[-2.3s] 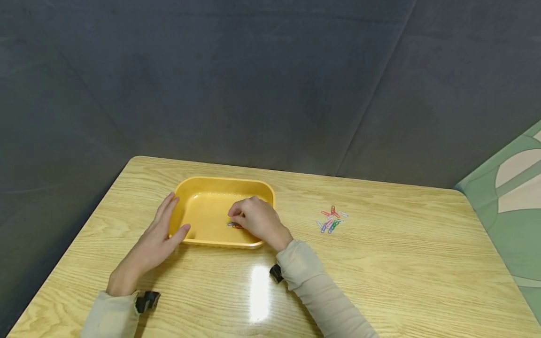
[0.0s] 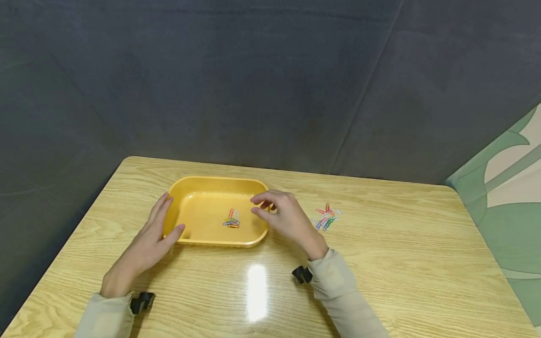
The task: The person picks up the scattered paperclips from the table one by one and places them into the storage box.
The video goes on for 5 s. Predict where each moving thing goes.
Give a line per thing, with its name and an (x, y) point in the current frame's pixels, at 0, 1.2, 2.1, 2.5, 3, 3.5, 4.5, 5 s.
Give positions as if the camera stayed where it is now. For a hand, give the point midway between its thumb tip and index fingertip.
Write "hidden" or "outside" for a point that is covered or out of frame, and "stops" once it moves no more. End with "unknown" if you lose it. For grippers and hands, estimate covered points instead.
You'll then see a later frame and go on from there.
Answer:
right hand: (257, 207) (283, 211) (312, 211) (322, 215) (324, 223) stops

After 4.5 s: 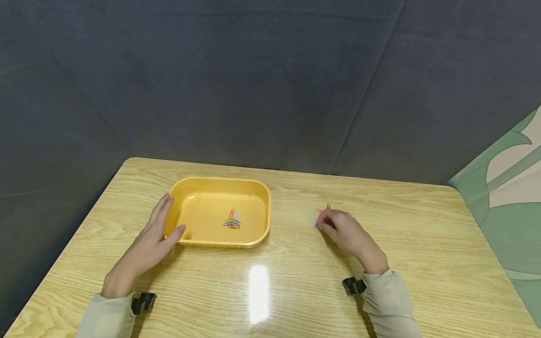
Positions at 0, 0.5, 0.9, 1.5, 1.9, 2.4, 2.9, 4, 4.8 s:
blue and pink paperclips: (319, 225) (317, 223) (316, 223) (305, 217) (299, 216) (291, 214) (281, 211) (257, 212) (243, 213)
right hand: (325, 227) (324, 227) (322, 226) (311, 221) (304, 220) (296, 216) (287, 214) (263, 215) (249, 216)

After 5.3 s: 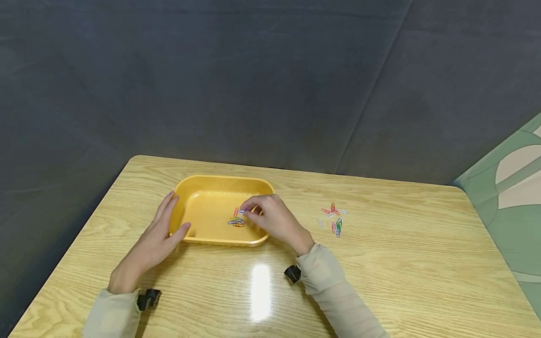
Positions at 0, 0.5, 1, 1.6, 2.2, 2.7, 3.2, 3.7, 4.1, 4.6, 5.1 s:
right hand: (248, 214) (242, 214) (239, 212) (240, 214) (240, 213) (243, 213) (248, 213) (260, 212) (268, 211) (276, 210) (285, 210)

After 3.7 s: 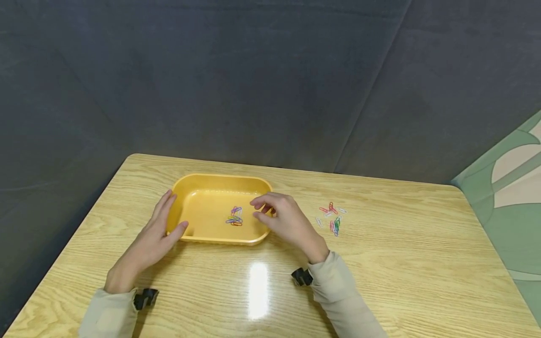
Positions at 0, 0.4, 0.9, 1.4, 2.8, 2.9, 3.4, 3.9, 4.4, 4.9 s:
right hand: (258, 211) (266, 210) (274, 209) (283, 209) (303, 213) (305, 214) (313, 219) (319, 223) (325, 231) (322, 228)

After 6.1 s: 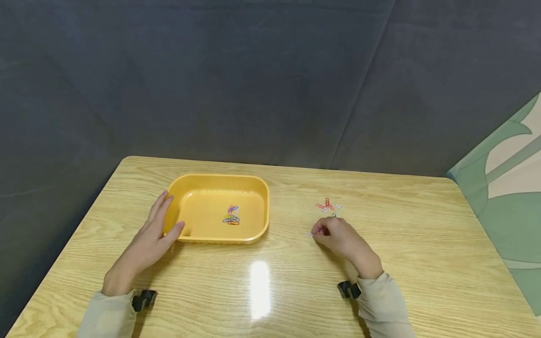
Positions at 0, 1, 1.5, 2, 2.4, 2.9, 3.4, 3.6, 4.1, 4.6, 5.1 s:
white paperclip: (314, 234) (308, 242) (305, 240) (308, 234) (309, 226) (309, 222) (308, 221) (305, 221) (298, 218) (286, 211) (271, 207)
right hand: (320, 236) (318, 245) (316, 243) (315, 235) (315, 228) (315, 226) (313, 225) (312, 225) (304, 221) (292, 213) (279, 211)

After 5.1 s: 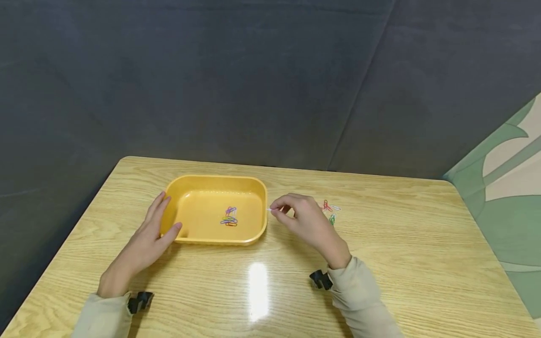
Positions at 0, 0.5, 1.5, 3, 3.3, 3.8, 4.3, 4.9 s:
white paperclip: (270, 208) (252, 208) (235, 207) (218, 213) (215, 214) (214, 216) (217, 218) (220, 220)
right hand: (277, 212) (261, 211) (244, 211) (227, 216) (225, 216) (222, 218) (222, 217) (231, 213)

